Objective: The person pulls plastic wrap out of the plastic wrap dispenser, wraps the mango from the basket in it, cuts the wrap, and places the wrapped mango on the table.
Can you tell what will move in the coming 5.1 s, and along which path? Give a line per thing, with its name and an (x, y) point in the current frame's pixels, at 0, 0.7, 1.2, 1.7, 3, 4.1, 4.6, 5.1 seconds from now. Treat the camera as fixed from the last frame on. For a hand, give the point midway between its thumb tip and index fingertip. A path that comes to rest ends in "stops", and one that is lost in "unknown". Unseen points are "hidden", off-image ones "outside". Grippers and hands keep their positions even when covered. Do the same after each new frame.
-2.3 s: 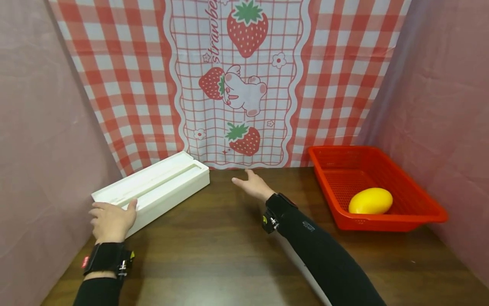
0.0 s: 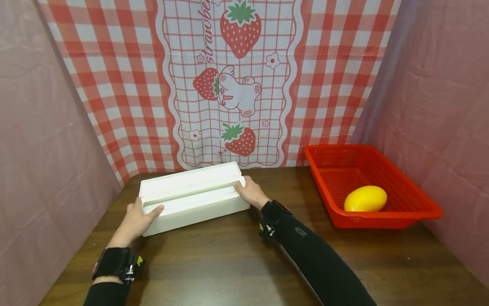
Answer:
white plastic wrap dispenser: (193, 199) (215, 192) (230, 189) (239, 185) (247, 178) (246, 176) stops
left hand: (156, 201) (180, 191) (196, 186) (206, 181) (216, 173) (216, 172) (216, 171) (226, 177)
right hand: (244, 179) (263, 178) (276, 178) (286, 176) (293, 172) (292, 168) (292, 167) (281, 174)

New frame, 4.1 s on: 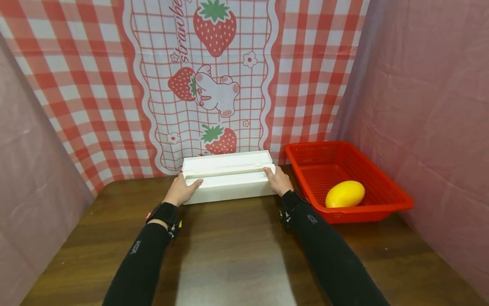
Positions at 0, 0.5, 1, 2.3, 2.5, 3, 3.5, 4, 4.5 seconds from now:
left hand: (196, 175) (197, 173) (207, 179) (203, 174) (203, 173) (203, 172) (202, 166) (201, 163) (200, 160)
right hand: (274, 167) (274, 166) (264, 174) (266, 170) (266, 168) (267, 167) (267, 163) (267, 159) (268, 154)

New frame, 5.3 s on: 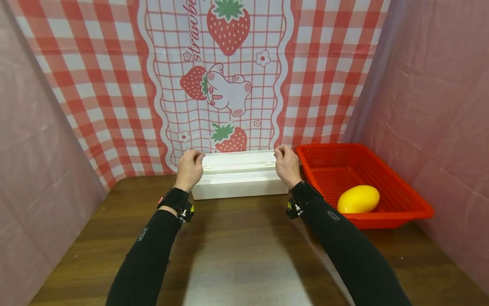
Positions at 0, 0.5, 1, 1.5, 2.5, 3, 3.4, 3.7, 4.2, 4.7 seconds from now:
left hand: (209, 155) (208, 154) (208, 152) (207, 150) (204, 145) (203, 144) (201, 142) stops
right hand: (280, 150) (281, 148) (282, 147) (283, 145) (286, 141) (287, 139) (288, 137) (290, 135) (293, 135) (296, 136)

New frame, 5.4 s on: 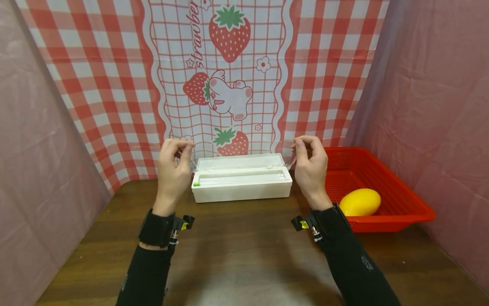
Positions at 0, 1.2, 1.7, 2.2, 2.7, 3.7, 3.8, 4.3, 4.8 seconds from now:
clear plastic wrap sheet: (242, 158) (243, 161) (244, 165) (244, 173) (244, 182) (246, 208) (246, 211) (245, 219) (245, 226)
left hand: (197, 147) (194, 152) (195, 158) (193, 174) (193, 189) (198, 230) (199, 236) (202, 248) (205, 259)
right hand: (300, 141) (305, 146) (308, 156) (308, 172) unknown

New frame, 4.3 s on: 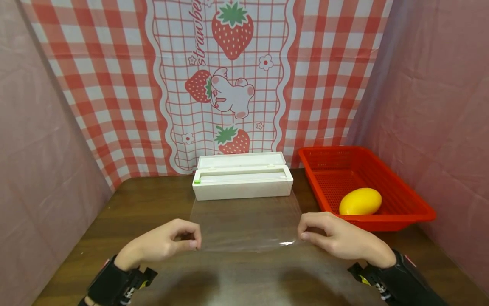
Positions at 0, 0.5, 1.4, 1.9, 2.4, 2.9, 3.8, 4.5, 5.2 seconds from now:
clear plastic wrap sheet: (247, 218) (247, 225) (246, 231) stops
left hand: (204, 245) (207, 256) (211, 273) (211, 279) (211, 274) (209, 278) stops
right hand: (305, 239) (302, 252) (299, 266) (300, 271) (298, 275) (300, 276) (306, 253) (335, 190) (353, 198)

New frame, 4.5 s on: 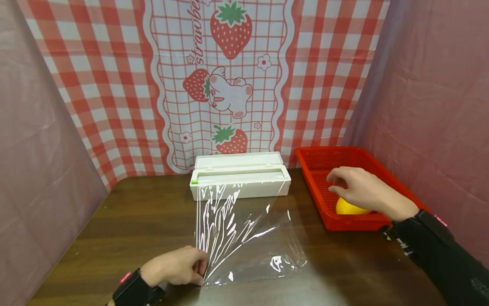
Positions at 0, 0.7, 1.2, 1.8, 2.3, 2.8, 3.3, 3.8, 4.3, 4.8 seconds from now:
yellow mango: (353, 206) (355, 203) (344, 203) (340, 202) (339, 203) (338, 204) (334, 191) (330, 183) (318, 185) (295, 196)
right hand: (332, 189) (350, 197) (346, 202) (347, 203) unknown

